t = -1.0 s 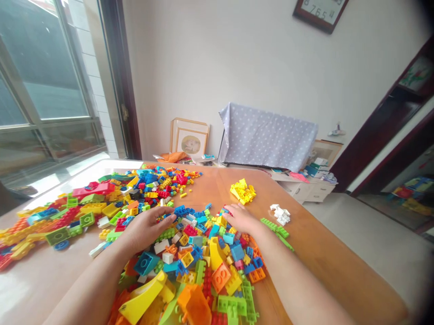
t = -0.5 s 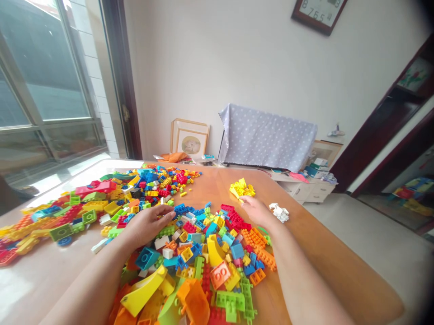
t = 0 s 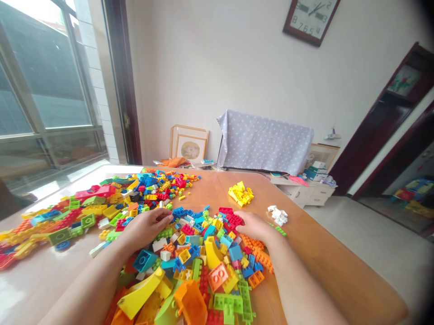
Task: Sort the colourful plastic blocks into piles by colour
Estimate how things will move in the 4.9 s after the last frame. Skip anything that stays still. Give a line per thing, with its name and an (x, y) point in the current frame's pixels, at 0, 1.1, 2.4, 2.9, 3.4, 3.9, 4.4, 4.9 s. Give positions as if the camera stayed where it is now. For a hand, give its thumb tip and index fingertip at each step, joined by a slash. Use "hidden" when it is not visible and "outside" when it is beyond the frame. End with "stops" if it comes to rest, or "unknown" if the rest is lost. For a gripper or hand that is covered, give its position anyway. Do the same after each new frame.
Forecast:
left hand: (174, 219)/(173, 217) (151, 195)/(150, 200) (176, 209)/(174, 221) (165, 196)/(170, 197) (135, 198)/(132, 197) (158, 201)/(162, 202) (136, 194)/(136, 200) (153, 201)/(149, 198)
right hand: (239, 229)/(232, 218) (237, 225)/(234, 212) (235, 220)/(231, 212) (235, 220)/(231, 214) (235, 222)/(232, 216) (236, 222)/(233, 216) (236, 221)/(233, 215) (237, 218)/(234, 211)

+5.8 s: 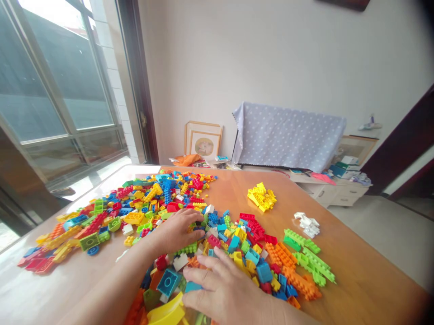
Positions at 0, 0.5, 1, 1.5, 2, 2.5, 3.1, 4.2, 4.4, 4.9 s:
left hand: (204, 232)/(207, 222) (197, 223)/(194, 227) (198, 223)/(198, 223) (198, 213)/(197, 211) (177, 205)/(177, 207) (185, 214)/(184, 219) (197, 237)/(198, 226) (189, 229)/(191, 226) (187, 228)/(190, 223) (185, 246)/(187, 224)
right hand: outside/(185, 301) (200, 309)/(193, 285) (209, 283)/(196, 270) (217, 265)/(202, 258) (237, 239)/(226, 231) (249, 234)/(241, 227) (237, 255)/(230, 246) (246, 242)/(238, 234) (246, 241)/(238, 233) (243, 243)/(235, 237)

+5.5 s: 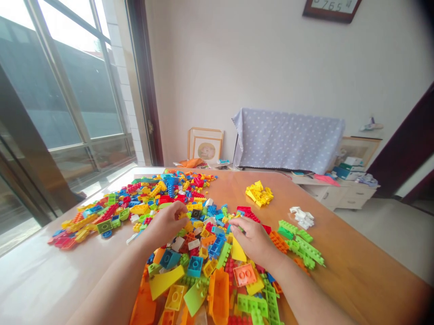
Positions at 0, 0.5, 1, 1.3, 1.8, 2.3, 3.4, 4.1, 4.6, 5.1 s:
long yellow brick: hidden hidden (218, 209) (261, 188) (261, 192) (256, 190) hidden hidden hidden hidden
left hand: (188, 219)/(186, 215) (201, 213)/(194, 219) (201, 212)/(201, 217) (197, 210)/(194, 215) (195, 211)/(192, 215) (199, 214)/(195, 216) (195, 220)/(193, 212) (189, 222)/(193, 217) (194, 221)/(198, 218) (189, 218)/(192, 211)
right hand: (234, 228)/(228, 225) (226, 230)/(221, 217) (227, 215)/(224, 209) (262, 190)/(263, 191) (258, 196)/(261, 194) (260, 192)/(262, 189) (256, 236)/(253, 231) (222, 244)/(216, 229) (236, 231)/(232, 219) (241, 220)/(236, 216)

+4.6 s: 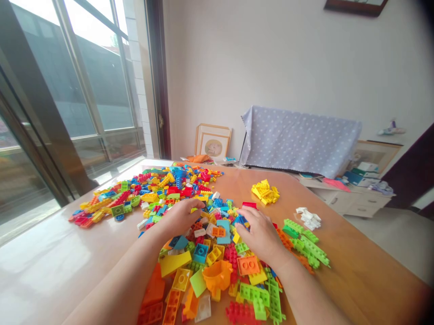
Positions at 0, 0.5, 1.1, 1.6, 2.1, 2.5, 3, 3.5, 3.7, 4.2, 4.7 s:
orange curved block: (217, 277) (217, 277) (217, 277) (217, 277) (217, 304) (227, 233) (236, 216) (237, 223) (236, 224) (235, 227) (235, 222)
left hand: (201, 211)/(204, 209) (196, 208)/(199, 202) (206, 216)/(209, 218) (204, 217)/(208, 216) (202, 219)/(206, 216) (203, 218)/(206, 217) (202, 218)/(204, 216) (195, 221)/(200, 222) (195, 224)/(198, 221) (207, 215)/(206, 209) (199, 208)/(203, 201)
right hand: (241, 223)/(237, 213) (246, 213)/(242, 209) (242, 218)/(237, 213) (239, 220)/(235, 212) (227, 295)/(218, 292) (239, 229)/(236, 231) (247, 213)/(247, 210) (245, 214)/(246, 217) (244, 214)/(245, 218) (237, 221)/(235, 212) (237, 224)/(233, 214)

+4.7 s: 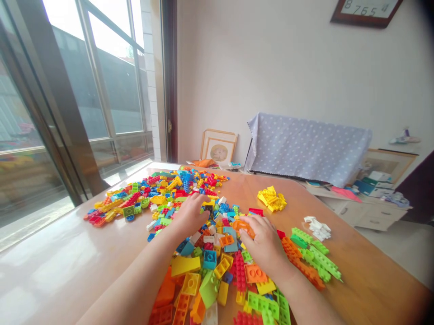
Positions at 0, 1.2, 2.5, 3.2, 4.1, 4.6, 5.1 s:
yellow studded brick: hidden (217, 221) (236, 228) (283, 196) (273, 194) stops
left hand: (207, 212)/(211, 205) (222, 216)/(219, 220) (234, 225)/(228, 225) (204, 195)/(200, 200) (202, 196)/(199, 203) stops
right hand: (245, 230)/(241, 220) (245, 227)/(243, 219) (231, 235)/(229, 221) (281, 196)/(281, 195) (273, 190)/(275, 191) (271, 193)/(271, 192) (270, 194)/(269, 191)

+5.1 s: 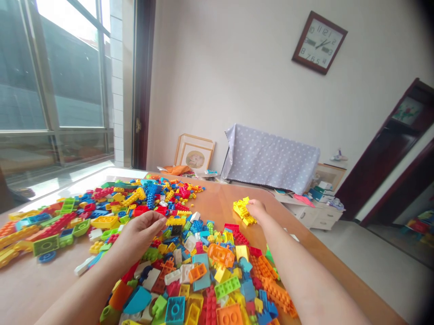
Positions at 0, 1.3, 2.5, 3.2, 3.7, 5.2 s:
orange curved block: (221, 255) (221, 255) (185, 253) (180, 239) (175, 240) (176, 239)
left hand: (170, 219)/(165, 227) (181, 229)/(181, 226) (190, 264)/(194, 254) (187, 231)/(186, 225) (177, 225)/(180, 219) (177, 230)/(179, 226)
right hand: (246, 208)/(246, 204) (205, 244)/(203, 222) (210, 261)/(208, 256) (222, 230)/(224, 227) (218, 233)/(220, 229) (220, 228)/(218, 223)

